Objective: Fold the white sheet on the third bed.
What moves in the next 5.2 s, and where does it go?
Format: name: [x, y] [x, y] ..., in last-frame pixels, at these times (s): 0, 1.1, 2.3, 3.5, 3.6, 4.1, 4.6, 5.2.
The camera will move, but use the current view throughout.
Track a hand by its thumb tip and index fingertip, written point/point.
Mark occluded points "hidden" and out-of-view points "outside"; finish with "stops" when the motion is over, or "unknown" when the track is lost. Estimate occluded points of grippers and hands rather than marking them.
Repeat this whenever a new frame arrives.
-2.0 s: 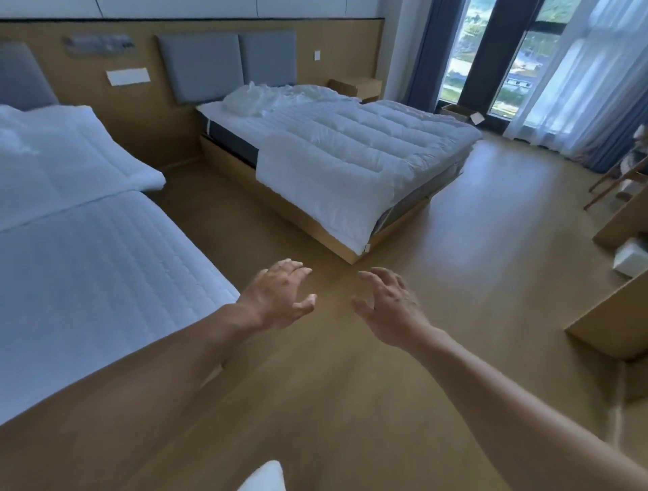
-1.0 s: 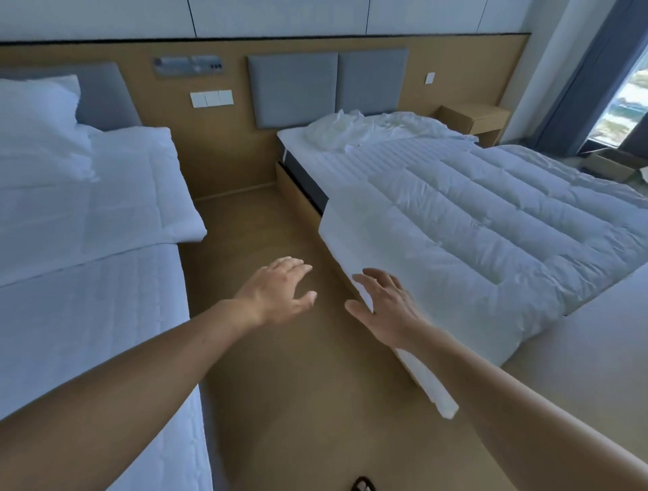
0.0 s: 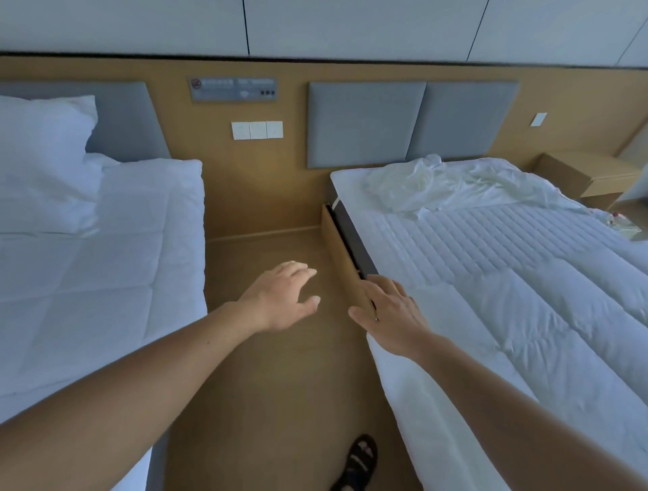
white bed sheet: [466, 187] [466, 187] [438, 194] [429, 189] [430, 191] [442, 212] [449, 214] [455, 207]
left hand: [319, 294]/[314, 264] [340, 142]/[341, 137] [411, 184]/[411, 170] [395, 169]/[394, 187] [402, 168]/[403, 180] [429, 190]/[431, 195] [440, 191]/[442, 185] [444, 178]/[444, 173]
right hand: [352, 303]/[358, 278] [357, 155]/[365, 151] [414, 189]/[443, 195] [395, 188]/[399, 195] [402, 185]/[407, 193] [429, 200]/[447, 207] [446, 190]/[471, 200] [458, 194]/[463, 192]

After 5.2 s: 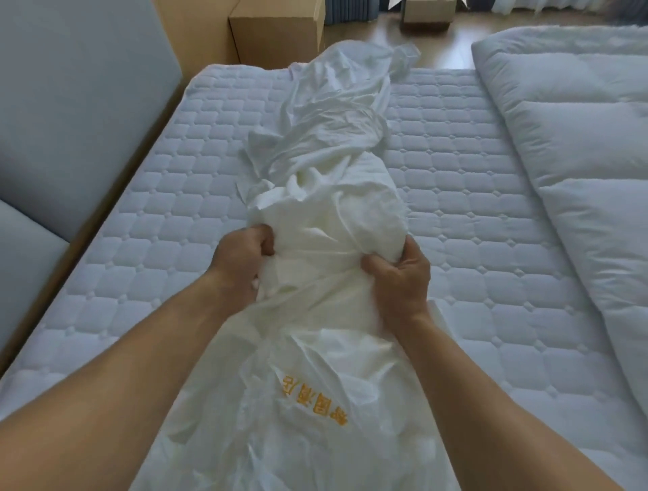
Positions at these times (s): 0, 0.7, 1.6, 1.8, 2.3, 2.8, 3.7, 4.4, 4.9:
white bed sheet: [324, 248] [318, 359] [338, 317] [341, 315] [332, 330] [335, 288] [323, 318] outside [314, 441]
left hand: [269, 249]/[259, 245] outside [298, 410]/[268, 370] [312, 478]/[271, 402] outside/[326, 388] [306, 289]/[285, 271] [299, 217]/[300, 229] outside outside/[229, 450]
right hand: [366, 260]/[372, 245] outside [348, 490]/[429, 400] outside/[425, 425] [342, 440]/[351, 373] [334, 279]/[408, 247] [329, 258]/[358, 227] outside outside/[391, 472]

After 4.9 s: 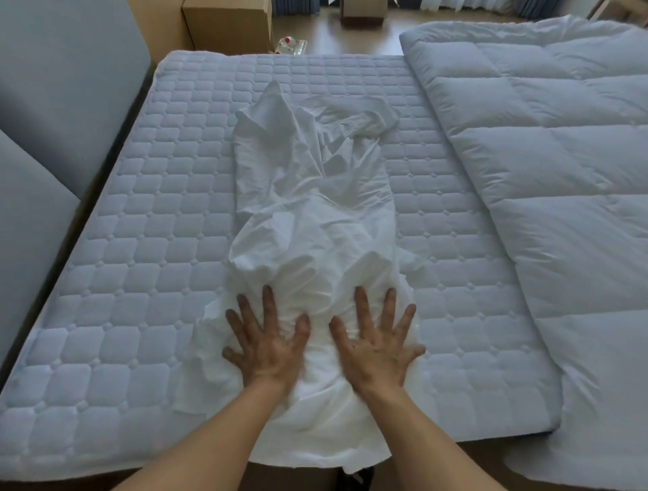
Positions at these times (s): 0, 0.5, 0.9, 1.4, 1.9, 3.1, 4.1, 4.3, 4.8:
white bed sheet: [316, 273] [331, 235] [333, 215] [319, 219] [317, 227] [338, 332] [374, 300] [368, 283] [368, 291]
left hand: [308, 312]/[264, 286] [321, 276]/[294, 256] [322, 281]/[261, 239] [293, 207]/[274, 201] [293, 193]/[293, 196] [321, 258]/[296, 230] [348, 262]/[330, 257] [346, 268]/[319, 258] [317, 289]/[287, 291]
right hand: [332, 317]/[362, 285] [353, 283]/[389, 246] [345, 273]/[386, 235] [332, 197]/[364, 178] [320, 190]/[334, 191] [346, 288]/[375, 245] [365, 292]/[398, 287] [358, 305]/[370, 240] [360, 280]/[377, 241]

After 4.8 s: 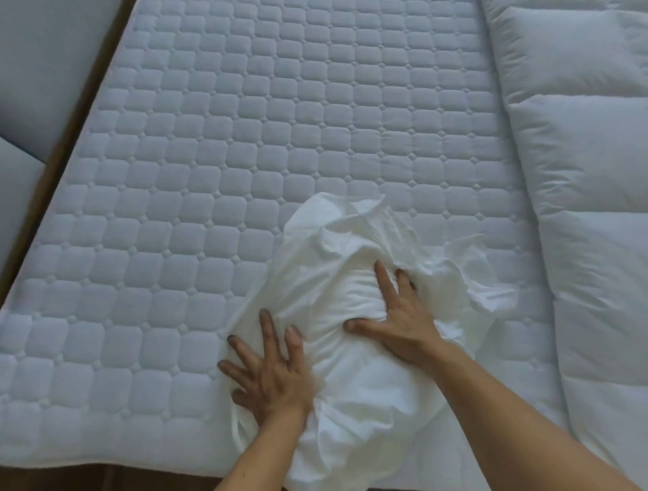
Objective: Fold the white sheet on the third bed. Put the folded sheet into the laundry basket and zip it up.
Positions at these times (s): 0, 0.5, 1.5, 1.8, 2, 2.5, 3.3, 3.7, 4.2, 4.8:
white bed sheet: [354, 334] [333, 314] [329, 339] [326, 350] [320, 376] [380, 489] hidden hidden hidden hidden
left hand: [290, 327]/[261, 312] [306, 266]/[298, 229] [299, 331]/[274, 297] [294, 330]/[269, 296] [303, 351]/[286, 304] [369, 469]/[349, 298] unknown
right hand: [345, 321]/[381, 257] [353, 318]/[358, 279] [339, 297]/[371, 248] [340, 316]/[369, 263] [343, 349]/[357, 298] [479, 483]/[514, 330] unknown

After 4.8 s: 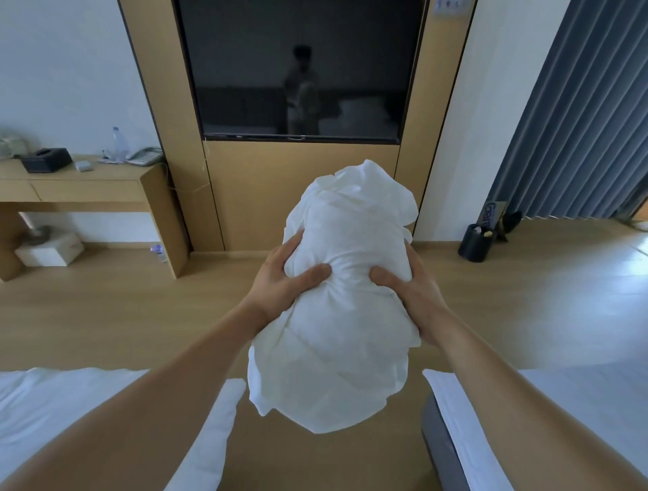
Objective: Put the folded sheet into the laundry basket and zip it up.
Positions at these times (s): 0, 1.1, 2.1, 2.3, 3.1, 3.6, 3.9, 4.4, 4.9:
white bed sheet: [339, 299] [446, 170] [548, 154] [573, 150] [636, 146] outside outside outside outside
left hand: [332, 264]/[315, 226] [448, 150]/[438, 138] [551, 144]/[554, 130] [574, 142]/[577, 128] [644, 132]/[642, 129] outside outside outside outside
right hand: [371, 267]/[388, 226] [465, 154]/[477, 146] [568, 143]/[586, 142] [593, 139]/[611, 139] outside outside outside outside outside

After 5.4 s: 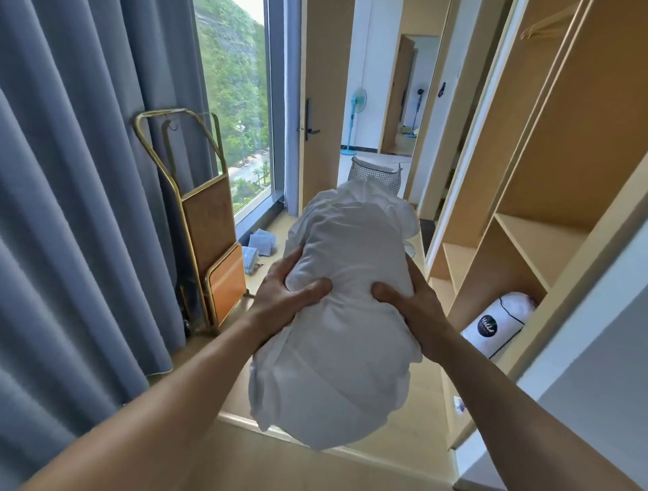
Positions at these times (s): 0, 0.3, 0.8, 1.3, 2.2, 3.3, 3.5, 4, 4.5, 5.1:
white bed sheet: [339, 314] [362, 250] [377, 184] [366, 154] [373, 131] [385, 112] [384, 113] [386, 119] [383, 153] [375, 176]
left hand: [330, 284]/[310, 243] [356, 228]/[342, 206] [373, 171]/[366, 158] [364, 144]/[361, 137] [372, 125]/[368, 120] [384, 110]/[384, 102] [384, 108]/[382, 103] [385, 113]/[382, 113] [382, 147]/[379, 149] [365, 170]/[364, 166]
right hand: [373, 285]/[391, 247] [385, 229]/[399, 210] [392, 174]/[400, 165] [378, 144]/[388, 140] [382, 125]/[387, 122] [390, 110]/[394, 107] [389, 110]/[393, 107] [391, 117]/[396, 114] [387, 148]/[390, 150] [380, 174]/[384, 176]

